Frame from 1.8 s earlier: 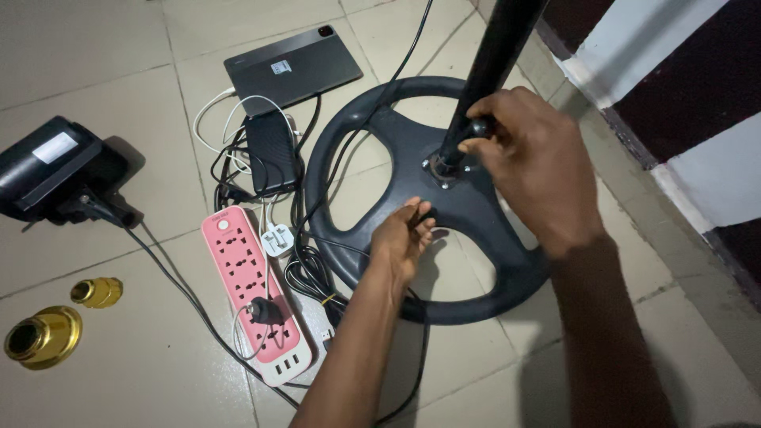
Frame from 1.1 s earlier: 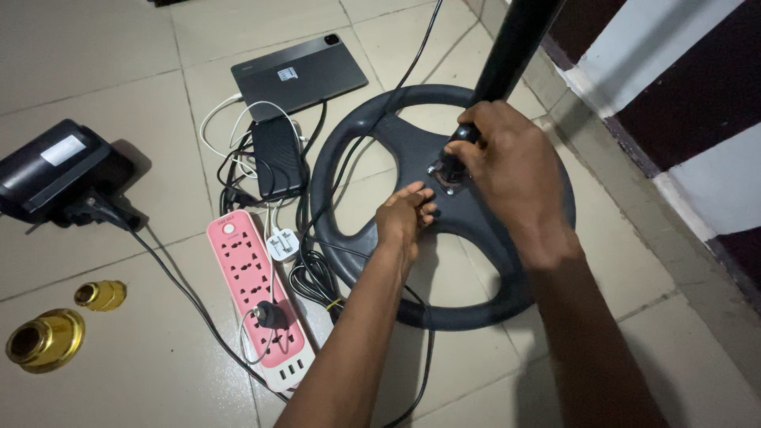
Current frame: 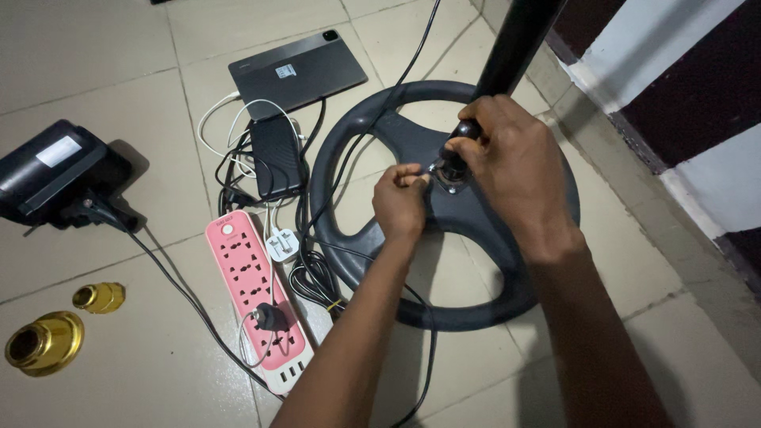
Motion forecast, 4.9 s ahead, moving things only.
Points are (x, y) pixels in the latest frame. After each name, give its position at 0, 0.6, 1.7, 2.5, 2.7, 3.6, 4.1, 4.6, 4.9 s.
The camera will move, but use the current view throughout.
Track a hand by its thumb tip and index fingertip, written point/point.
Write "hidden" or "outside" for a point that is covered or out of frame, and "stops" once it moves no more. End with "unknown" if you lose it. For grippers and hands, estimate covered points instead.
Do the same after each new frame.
black-handled screwdriver: (459, 141) (459, 142) (461, 135) (457, 135) (455, 135) (449, 150) stops
left hand: (425, 181)/(418, 172) (432, 171)/(429, 166) (429, 181)/(421, 169) (432, 176)/(422, 163) (447, 162)/(437, 137) (433, 165)/(456, 163) (429, 159)/(445, 167) (426, 150)/(441, 167) (426, 158)/(448, 166)
right hand: (449, 143)/(465, 118) (450, 142)/(465, 118) (451, 140)/(466, 113) (444, 134)/(469, 121) (435, 137)/(479, 118) (426, 148)/(466, 138) (440, 162)/(439, 135) (436, 171)/(455, 139) (443, 153)/(454, 135)

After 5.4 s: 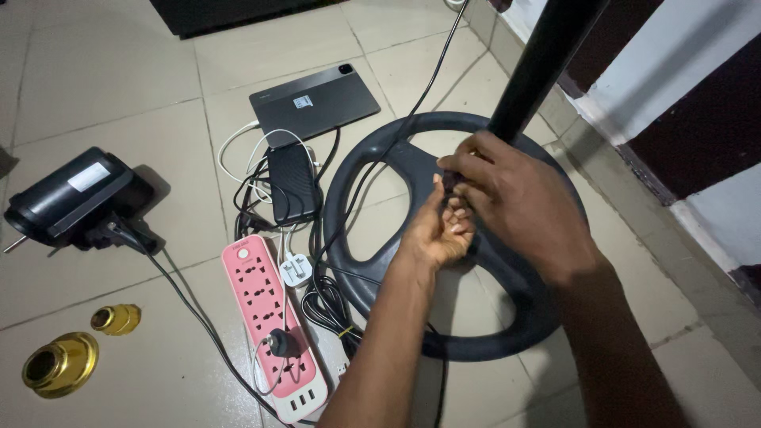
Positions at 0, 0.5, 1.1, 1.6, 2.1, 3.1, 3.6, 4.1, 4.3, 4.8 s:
left hand: (433, 179)/(451, 200) (440, 204)/(447, 202) (442, 183)/(460, 202) (437, 185)/(457, 196) (437, 176)/(452, 201) (438, 178)/(455, 199) (451, 180)/(452, 197) (440, 186)/(448, 198) (442, 175)/(453, 197) (446, 189)/(452, 196)
right hand: (455, 191)/(446, 166) (440, 176)/(485, 174) (446, 177)/(487, 189) (449, 187)/(474, 174) (454, 205)/(458, 161) (457, 194)/(464, 178) (449, 201)/(471, 171) (435, 190)/(478, 186) (455, 206)/(458, 165) (449, 182)/(481, 182)

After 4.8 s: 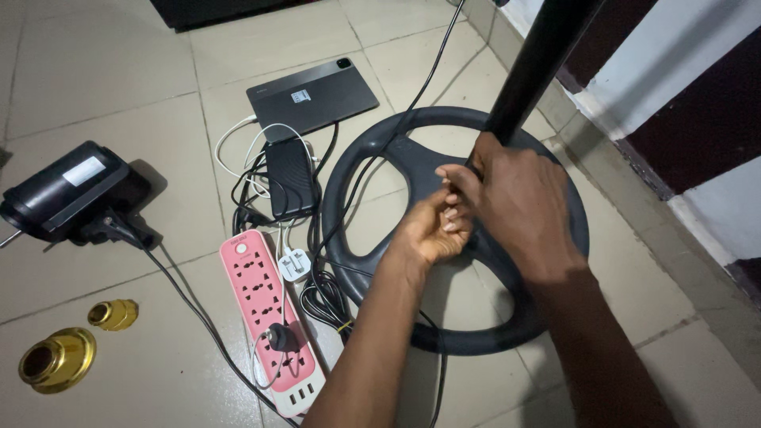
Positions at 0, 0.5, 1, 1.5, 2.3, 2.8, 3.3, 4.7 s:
black-handled screwdriver: (458, 183) (458, 181) (456, 183) (455, 185) (458, 180) (449, 181) (450, 170) (474, 174)
left hand: (445, 183)/(452, 190) (430, 191)/(452, 204) (447, 179)/(455, 190) (443, 179)/(452, 189) (429, 205)/(437, 206) (455, 200)/(443, 178) (445, 188)/(444, 174) (433, 225)/(432, 213)
right hand: (448, 176)/(480, 176) (451, 180)/(473, 170) (445, 164)/(476, 169) (441, 166)/(474, 171) (439, 162)/(469, 159) (444, 154)/(472, 157) (440, 177)/(459, 161) (461, 173)/(479, 164)

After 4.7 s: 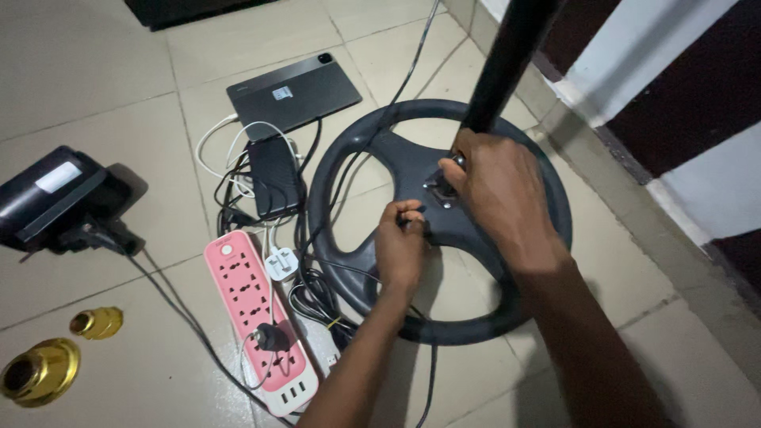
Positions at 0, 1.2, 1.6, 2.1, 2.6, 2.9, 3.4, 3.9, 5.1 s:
black-handled screwdriver: (453, 168) (469, 194) (466, 189) (461, 189) (467, 203) (406, 220) (161, 320) (106, 357) (75, 376)
large gold cone-shaped collar: (39, 372) (39, 372) (39, 372) (39, 372) (39, 372) (39, 372) (39, 372) (39, 372) (35, 392)
left hand: (416, 220)/(415, 207) (454, 173)/(447, 135) (467, 161)/(459, 142) (461, 154)/(455, 139) (424, 172)/(426, 182) (367, 199)/(378, 225) (111, 300)/(118, 301) (117, 383)/(128, 376) outside
right hand: (439, 167)/(458, 157) (466, 141)/(481, 134) (468, 143)/(480, 148) (460, 134)/(475, 132) (458, 157)/(495, 145) (409, 167)/(433, 197) (164, 336)/(198, 340) (119, 375)/(142, 367) outside

